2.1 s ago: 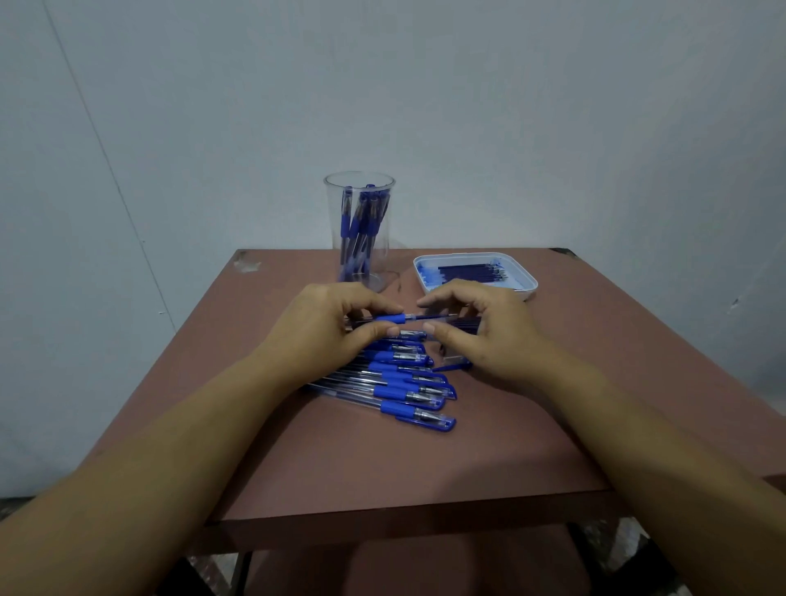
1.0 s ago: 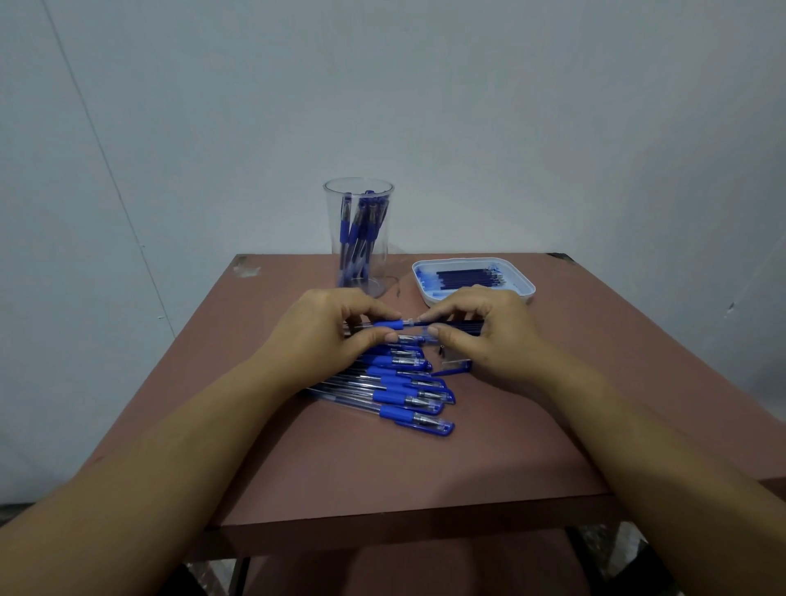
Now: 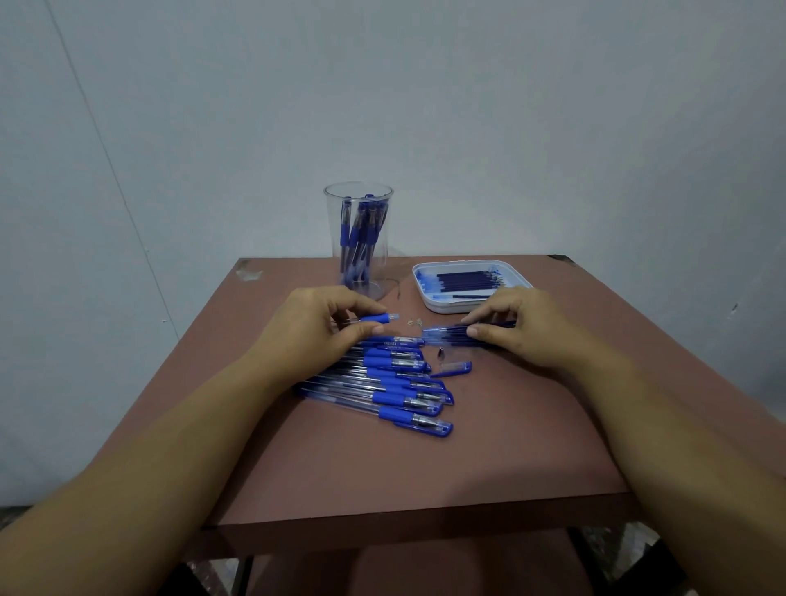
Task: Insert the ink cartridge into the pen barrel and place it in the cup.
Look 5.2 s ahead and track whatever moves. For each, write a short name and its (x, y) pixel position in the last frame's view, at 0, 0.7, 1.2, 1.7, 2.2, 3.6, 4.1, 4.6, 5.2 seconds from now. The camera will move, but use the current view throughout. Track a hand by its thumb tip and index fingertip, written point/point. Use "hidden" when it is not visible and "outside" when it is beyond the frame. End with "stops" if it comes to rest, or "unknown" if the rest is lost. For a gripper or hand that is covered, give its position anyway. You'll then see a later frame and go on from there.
blue ink cartridge: (470, 297) (470, 297) (470, 297) (468, 275) (438, 297) (411, 319) (417, 316) (397, 321) (395, 317)
right hand: (467, 329)/(460, 321) (464, 330)/(459, 324) (472, 284)/(468, 280) (460, 273)/(462, 274) (442, 306)/(434, 295) (418, 323)/(402, 314) (425, 326)/(409, 313) (420, 323)/(399, 314) (434, 354)/(428, 348)

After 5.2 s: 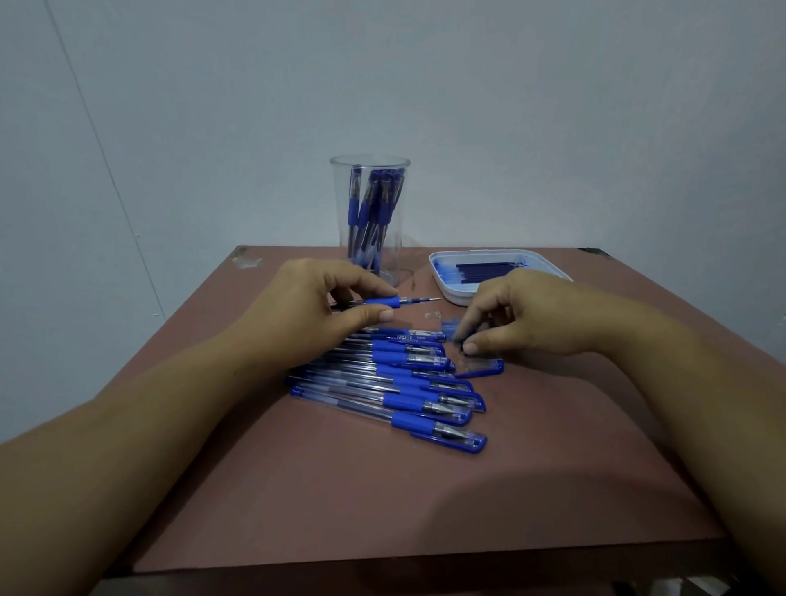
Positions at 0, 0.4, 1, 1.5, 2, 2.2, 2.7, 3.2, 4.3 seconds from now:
small silver pen tip cone: (463, 347) (453, 292) (441, 293) (422, 297) stops
right hand: (458, 351)/(451, 344) (454, 296)/(453, 287) (442, 302)/(441, 293) (419, 306)/(416, 290) (423, 309)/(415, 288) (422, 311)/(412, 288) (419, 307)/(414, 294) (417, 301)/(414, 300) (472, 348)/(465, 329)

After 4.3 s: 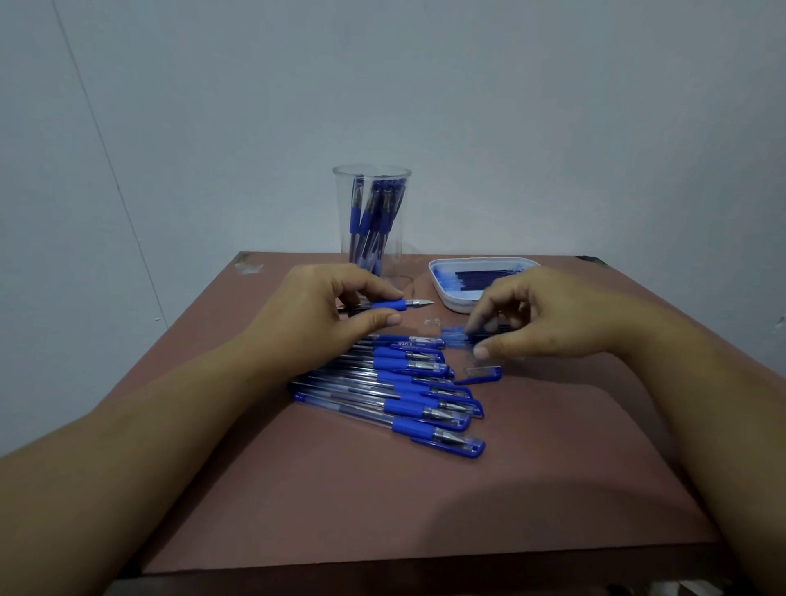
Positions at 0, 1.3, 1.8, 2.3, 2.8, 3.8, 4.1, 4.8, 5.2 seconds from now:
clear pen barrel with blue grip: (373, 306) (375, 306) (387, 289) (445, 173) (384, 193) hidden hidden hidden hidden
clear pen cap with blue clip: (481, 374) (422, 302) (439, 275) (507, 159) (403, 153) hidden hidden hidden hidden
clear pen barrel with blue grip: (381, 339) (381, 339) (381, 339) (381, 339) (381, 339) (376, 340) (376, 332) (380, 301) (383, 305)
clear pen cap with blue clip: (424, 342) (424, 342) (424, 342) (424, 342) (424, 342) (420, 341) (419, 327) (432, 287) (434, 289)
left hand: (401, 316)/(408, 295) (404, 311)/(408, 290) (412, 303)/(409, 272) (354, 220)/(336, 157) (362, 231)/(349, 169) (391, 343)/(391, 320) (391, 337)/(391, 315) (391, 307)/(411, 281) (393, 308)/(419, 283)
right hand: (471, 355)/(464, 336) (419, 306)/(417, 296) (422, 280)/(426, 268) (489, 160)/(521, 144) (401, 147)/(400, 140) (427, 339)/(415, 328) (425, 326)/(419, 321) (429, 289)/(420, 276) (434, 289)/(426, 276)

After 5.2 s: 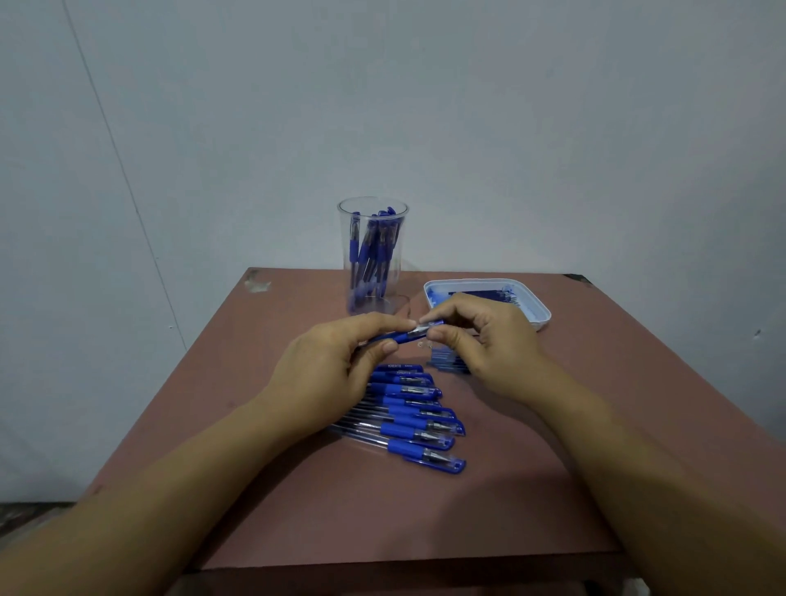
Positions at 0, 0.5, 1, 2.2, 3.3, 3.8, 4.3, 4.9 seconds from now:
clear pen barrel with blue grip: (381, 339) (369, 341) (369, 349) (378, 352) (373, 349) (372, 349) (369, 345) (374, 350)
clear pen cap with blue clip: (424, 329) (464, 333) (464, 389) hidden hidden (465, 395) stops
small silver pen tip cone: hidden (400, 331) (408, 344) (421, 348) (413, 344) (423, 344) (459, 372) hidden
left hand: (389, 341)/(412, 320) (372, 343)/(396, 321) (381, 357)/(389, 335) (393, 356)/(398, 333) (393, 356)/(397, 331) (392, 355)/(396, 332) (385, 351)/(387, 328) (390, 354)/(396, 332)
right hand: (424, 327)/(417, 322) (470, 332)/(467, 327) (470, 402)/(465, 385) (413, 359)/(415, 345) (413, 345)/(409, 343) (414, 350)/(409, 341) (462, 370)/(447, 373) (416, 354)/(411, 340)

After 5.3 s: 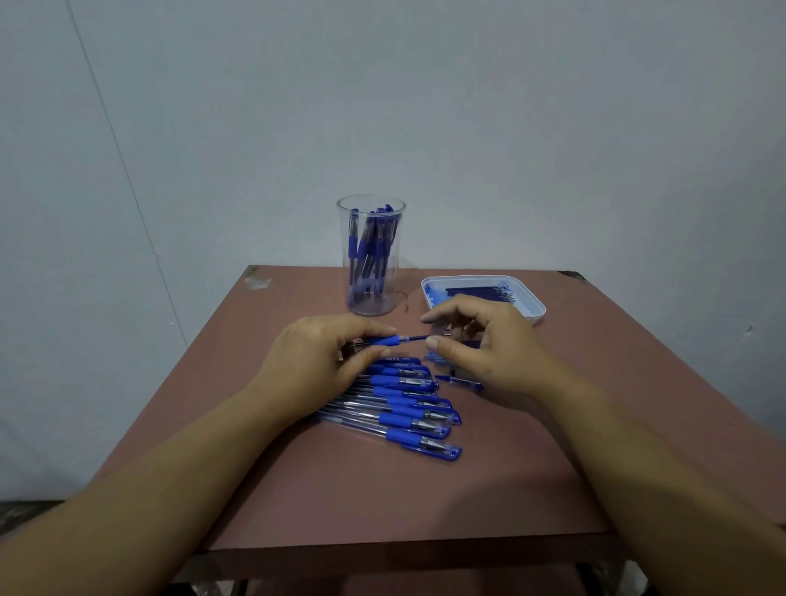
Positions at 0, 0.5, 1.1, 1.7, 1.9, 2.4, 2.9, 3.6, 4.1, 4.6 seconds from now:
clear pen barrel with blue grip: (372, 342) (373, 343) (370, 339) (366, 336) (366, 336) (361, 330) (359, 324) (359, 328) (362, 331) (359, 343)
blue ink cartridge: (424, 338) (437, 341) (447, 330) (480, 341) (480, 345) (481, 343) (481, 343) hidden hidden hidden
blue ink cartridge: hidden hidden hidden hidden hidden (469, 303) (466, 307) (460, 321) (443, 334) (440, 345)
left hand: (387, 346)/(392, 325) (390, 348)/(395, 328) (389, 346)/(388, 324) (376, 342)/(382, 322) (377, 345)/(384, 323) (373, 338)/(380, 317) (371, 333)/(377, 311) (372, 335)/(378, 315) (375, 337)/(380, 316) (375, 347)/(384, 331)
right hand: (427, 343)/(422, 326) (419, 348)/(410, 332) (443, 336)/(438, 329) (482, 342)/(476, 337) (483, 349)/(476, 344) (483, 293)/(473, 287) (472, 310)/(465, 308) (464, 331)/(456, 320) (448, 340)/(439, 330) (446, 348)/(429, 341)

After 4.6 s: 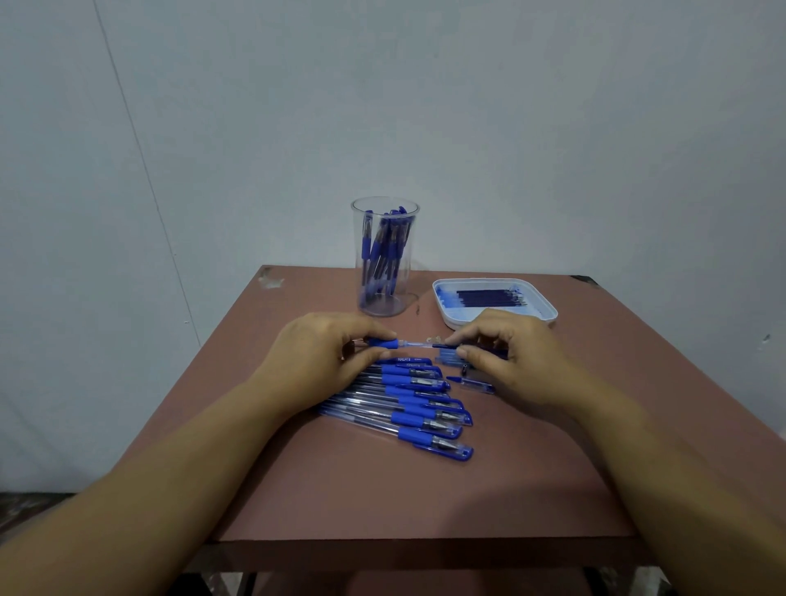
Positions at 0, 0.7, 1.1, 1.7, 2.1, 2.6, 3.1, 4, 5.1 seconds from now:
clear pen barrel with blue grip: (372, 343) (379, 341) (380, 343) (382, 341) (380, 340) (379, 340) (380, 341) (388, 344) (389, 347)
small silver pen tip cone: (463, 371) (463, 371) (463, 371) (463, 371) (463, 371) (462, 370) (457, 336) (431, 341) (430, 345)
blue ink cartridge: (452, 347) (437, 340) (427, 341) (424, 339) (420, 338) (418, 338) (420, 338) hidden hidden
left hand: (388, 346)/(396, 332) (397, 345)/(402, 326) (397, 345)/(402, 328) (400, 344)/(406, 325) (399, 344)/(404, 322) (398, 344)/(403, 324) (398, 345)/(402, 324) (406, 348)/(412, 329) (406, 351)/(414, 331)
right hand: (458, 349)/(441, 342) (450, 345)/(434, 335) (444, 345)/(442, 342) (443, 342)/(433, 327) (469, 340)/(449, 327) (460, 367)/(450, 365) (458, 337)/(454, 335) (428, 349)/(427, 331) (424, 349)/(424, 339)

